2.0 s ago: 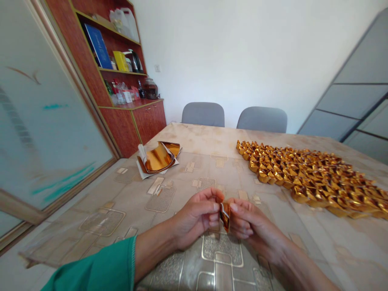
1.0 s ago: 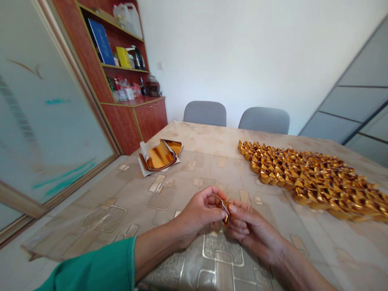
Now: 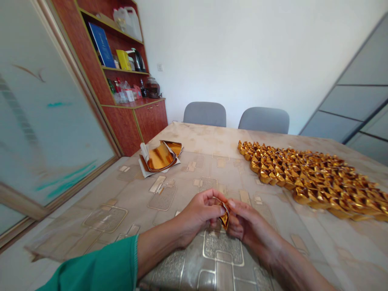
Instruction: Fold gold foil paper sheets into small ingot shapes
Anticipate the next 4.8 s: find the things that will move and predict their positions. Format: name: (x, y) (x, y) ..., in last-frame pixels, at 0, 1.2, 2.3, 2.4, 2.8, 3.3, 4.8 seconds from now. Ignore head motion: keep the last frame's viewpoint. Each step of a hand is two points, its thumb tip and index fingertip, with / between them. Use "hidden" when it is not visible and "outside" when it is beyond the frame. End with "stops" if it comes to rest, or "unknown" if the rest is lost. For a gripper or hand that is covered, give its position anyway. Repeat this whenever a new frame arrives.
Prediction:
small gold foil ingot: (224, 216) (223, 212) (226, 207) (224, 208) (220, 210) (221, 210) (224, 211)
left hand: (229, 212)/(225, 204) (226, 207)/(225, 198) (226, 205)/(226, 196) (226, 205)/(225, 198) (225, 206)/(223, 201) (224, 205)/(225, 201) (227, 209)/(223, 202)
right hand: (229, 201)/(229, 213) (232, 204)/(235, 215) (236, 203)/(230, 204) (233, 204)/(227, 206) (228, 205)/(225, 212) (229, 206)/(225, 210) (231, 203)/(229, 214)

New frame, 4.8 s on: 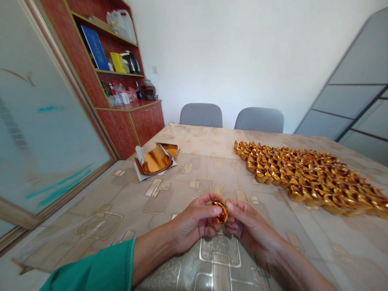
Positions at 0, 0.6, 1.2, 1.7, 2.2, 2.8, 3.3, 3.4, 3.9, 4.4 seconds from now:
left hand: (223, 210)/(219, 203) (219, 208)/(221, 199) (220, 211)/(222, 203) (222, 216)/(220, 206) (220, 211)/(219, 206) (219, 216)/(220, 206) (220, 209)/(221, 204) stops

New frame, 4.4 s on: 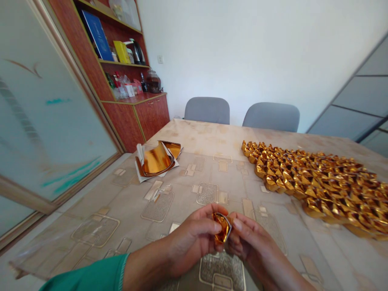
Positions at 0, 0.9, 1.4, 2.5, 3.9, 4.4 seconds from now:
small gold foil ingot: (222, 229) (226, 236) (221, 239) (220, 230) (218, 233) (224, 230)
left hand: (225, 231)/(225, 215) (225, 233)/(229, 221) (227, 241)/(225, 229) (219, 229)/(223, 213) (222, 229)/(221, 225) (220, 228)/(223, 218)
right hand: (234, 219)/(234, 238) (237, 228)/(233, 240) (231, 232)/(229, 244) (233, 225)/(230, 235) (229, 226)/(231, 239) (234, 225)/(235, 238)

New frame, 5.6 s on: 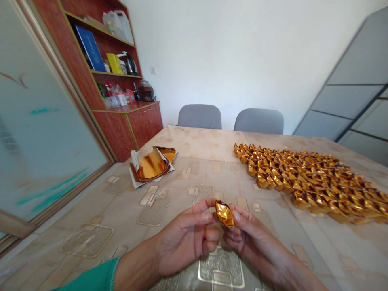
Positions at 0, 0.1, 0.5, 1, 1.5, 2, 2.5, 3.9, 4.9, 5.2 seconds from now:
small gold foil ingot: (224, 213) (223, 217) (222, 222) (213, 225) (223, 220) (214, 224) (223, 219) (229, 215) (292, 198) hidden
left hand: (215, 219)/(219, 207) (217, 219)/(219, 208) (217, 223)/(217, 212) (215, 224)/(215, 213) (216, 221)/(218, 208) (216, 219)/(215, 212) (222, 229)/(214, 209) (222, 222)/(211, 215) (209, 207)/(210, 203) (187, 183)/(192, 182)
right hand: (233, 214)/(229, 220) (232, 215)/(228, 220) (230, 218)/(230, 230) (225, 219)/(226, 230) (232, 215)/(230, 226) (226, 217)/(228, 229) (230, 220)/(225, 217) (230, 224)/(225, 212) (289, 196)/(295, 201) (276, 190)/(282, 197)

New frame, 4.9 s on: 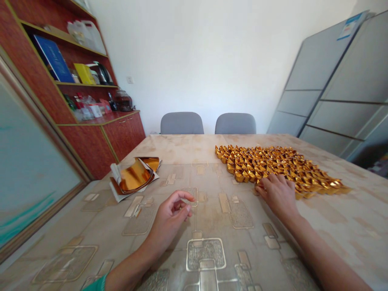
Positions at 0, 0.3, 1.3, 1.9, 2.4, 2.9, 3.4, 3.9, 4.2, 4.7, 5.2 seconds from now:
gold foil sheet with white back: (134, 176) (134, 176) (133, 174) (135, 175) (189, 200) (212, 208) (215, 216) (213, 217) (213, 218) (211, 218) (212, 214)
left hand: (191, 205)/(192, 202) (170, 187)/(174, 186) (139, 185)/(141, 189) (126, 181)/(127, 179) (173, 192)/(169, 177) (193, 214)/(194, 198) (205, 223)/(205, 204) (221, 246)/(219, 230) (219, 249)/(216, 230) (202, 235)/(205, 234) (195, 217)/(197, 208)
right hand: (259, 185)/(264, 189) (247, 182)/(252, 186) (223, 187)/(229, 196) (221, 188)/(226, 197) (220, 188)/(203, 191) (223, 203)/(224, 199) (232, 219)/(230, 190) (234, 228)/(227, 204) (230, 235)/(221, 217) (228, 233)/(222, 228) (222, 209)/(224, 219)

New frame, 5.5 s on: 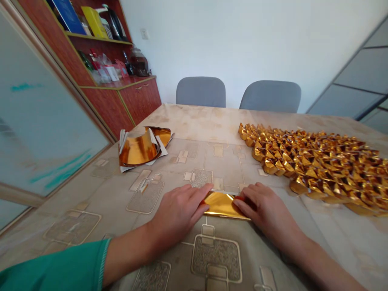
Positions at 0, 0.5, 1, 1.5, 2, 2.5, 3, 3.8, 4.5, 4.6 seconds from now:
gold foil sheet with white back: (223, 205) (224, 206) (224, 205) (223, 206) (227, 203) (227, 205) (226, 205) (226, 205) (230, 216) (226, 226)
left hand: (206, 205)/(211, 187) (221, 261)/(234, 217) (211, 233)/(225, 220) (213, 237)/(226, 221) (216, 264)/(230, 221) (223, 266)/(230, 222) (196, 243)/(209, 218) unknown
right hand: (235, 200)/(241, 207) (235, 199)/(242, 207) (236, 197)/(244, 207) (235, 196)/(246, 206) (242, 196)/(243, 189) (244, 237)/(241, 221) (249, 236)/(242, 221) (257, 234)/(249, 223) (225, 229)/(220, 235) (228, 241)/(224, 251)

